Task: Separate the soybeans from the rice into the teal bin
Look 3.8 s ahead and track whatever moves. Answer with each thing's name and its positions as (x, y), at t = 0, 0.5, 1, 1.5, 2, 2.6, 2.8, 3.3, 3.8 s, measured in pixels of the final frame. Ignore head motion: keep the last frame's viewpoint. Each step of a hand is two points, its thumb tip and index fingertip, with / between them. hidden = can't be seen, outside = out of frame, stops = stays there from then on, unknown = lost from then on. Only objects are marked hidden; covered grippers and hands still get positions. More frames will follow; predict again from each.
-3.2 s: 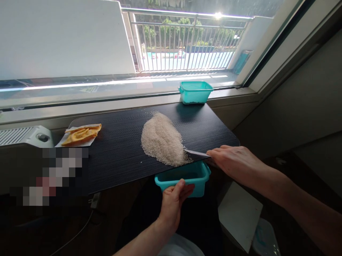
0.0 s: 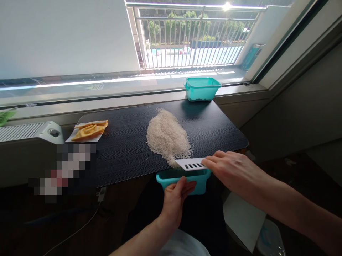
white slotted plastic scraper: (193, 164) (183, 159) (203, 140) (200, 146) (203, 151) (194, 144) (196, 157) (199, 133) (196, 153)
right hand: (213, 167)/(211, 173) (202, 162)/(200, 167) (222, 145)/(220, 150) (217, 154)/(214, 158) (221, 159)/(218, 165) (211, 151)/(208, 156) (215, 168)/(208, 171) (215, 138)/(213, 143) (214, 162)/(211, 166)

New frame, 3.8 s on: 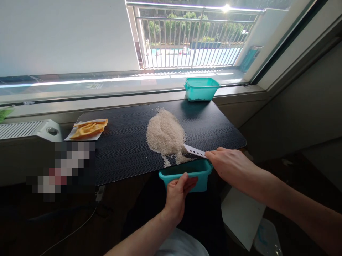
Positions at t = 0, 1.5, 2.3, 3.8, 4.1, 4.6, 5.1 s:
white slotted plastic scraper: (197, 152) (199, 136) (195, 164) (194, 130) (191, 152) (196, 132) (191, 143)
right hand: (215, 160)/(211, 165) (216, 140)/(214, 145) (216, 172)/(211, 176) (207, 133)/(205, 135) (209, 159)/(207, 164) (212, 141)/(211, 146) (207, 149)/(205, 152)

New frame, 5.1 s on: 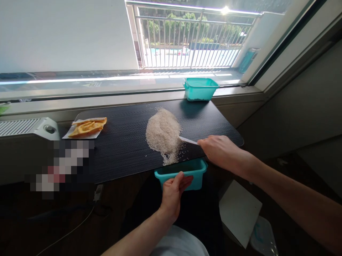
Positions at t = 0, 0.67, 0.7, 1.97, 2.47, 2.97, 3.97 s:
teal plastic bin: (181, 174) (176, 175) (175, 176) (180, 175) (175, 177) (170, 178) (159, 181)
white slotted plastic scraper: (190, 142) (176, 143) (174, 143) hidden (186, 161) (178, 163) (162, 166)
left hand: (184, 171)/(189, 176) (178, 172)/(184, 178) (178, 172)/(183, 178) (182, 172)/(187, 178) (178, 172)/(182, 178) (171, 173)/(177, 178) (161, 174)/(168, 179)
right hand: (206, 147)/(204, 151) (194, 143)/(193, 147) (193, 142)/(191, 147) unknown

